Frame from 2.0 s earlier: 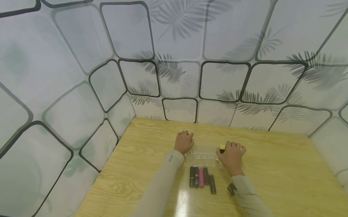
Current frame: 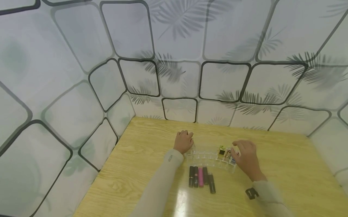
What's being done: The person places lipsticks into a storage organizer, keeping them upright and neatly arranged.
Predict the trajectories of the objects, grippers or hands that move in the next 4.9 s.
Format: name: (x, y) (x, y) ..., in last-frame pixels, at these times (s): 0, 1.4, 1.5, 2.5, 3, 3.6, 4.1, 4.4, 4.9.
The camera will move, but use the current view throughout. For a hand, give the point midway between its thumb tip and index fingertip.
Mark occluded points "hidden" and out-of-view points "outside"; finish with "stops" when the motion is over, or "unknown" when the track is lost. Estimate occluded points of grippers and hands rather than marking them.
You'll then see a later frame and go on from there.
black lipstick with silver top: (212, 183) (210, 179) (210, 179) (213, 178) (213, 177) (213, 176) (214, 175) (215, 174) (213, 172)
right hand: (232, 146) (209, 182) (209, 182) (213, 179) (214, 178) (213, 177) (213, 176) (212, 174) (210, 171)

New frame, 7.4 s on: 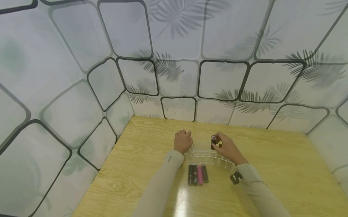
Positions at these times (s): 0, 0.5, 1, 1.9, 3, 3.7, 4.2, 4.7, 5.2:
right hand: (212, 142) (212, 144) (212, 147) (213, 149) (220, 139) (235, 140) (234, 144) stops

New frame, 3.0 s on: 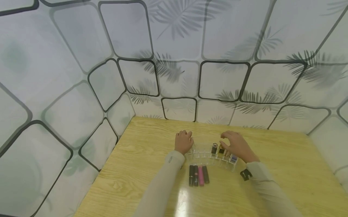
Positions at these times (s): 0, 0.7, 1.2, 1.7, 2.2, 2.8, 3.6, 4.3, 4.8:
left hand: (191, 136) (191, 136) (191, 137) (191, 136) (191, 138) (195, 155) (192, 171) (191, 173) (191, 174)
right hand: (220, 140) (235, 140) (234, 145) stops

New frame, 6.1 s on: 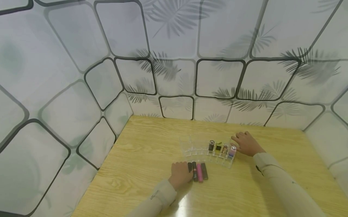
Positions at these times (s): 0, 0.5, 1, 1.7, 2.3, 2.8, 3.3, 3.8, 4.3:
black lipstick with thin metallic band: (190, 168) (190, 167) (189, 166) (190, 165) (191, 163) (193, 152) (199, 142) (204, 139) (205, 141)
left hand: (188, 171) (189, 170) (188, 169) (190, 167) (192, 165) (194, 153) (199, 144) (204, 140) (205, 142)

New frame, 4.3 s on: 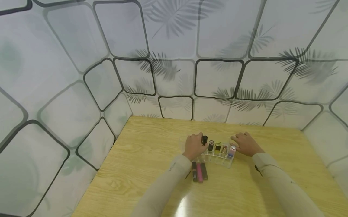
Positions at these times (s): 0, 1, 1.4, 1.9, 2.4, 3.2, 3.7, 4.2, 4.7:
left hand: (204, 141) (204, 143) (204, 143) (204, 144) (204, 145) (200, 148) (196, 157) (195, 165) (193, 168)

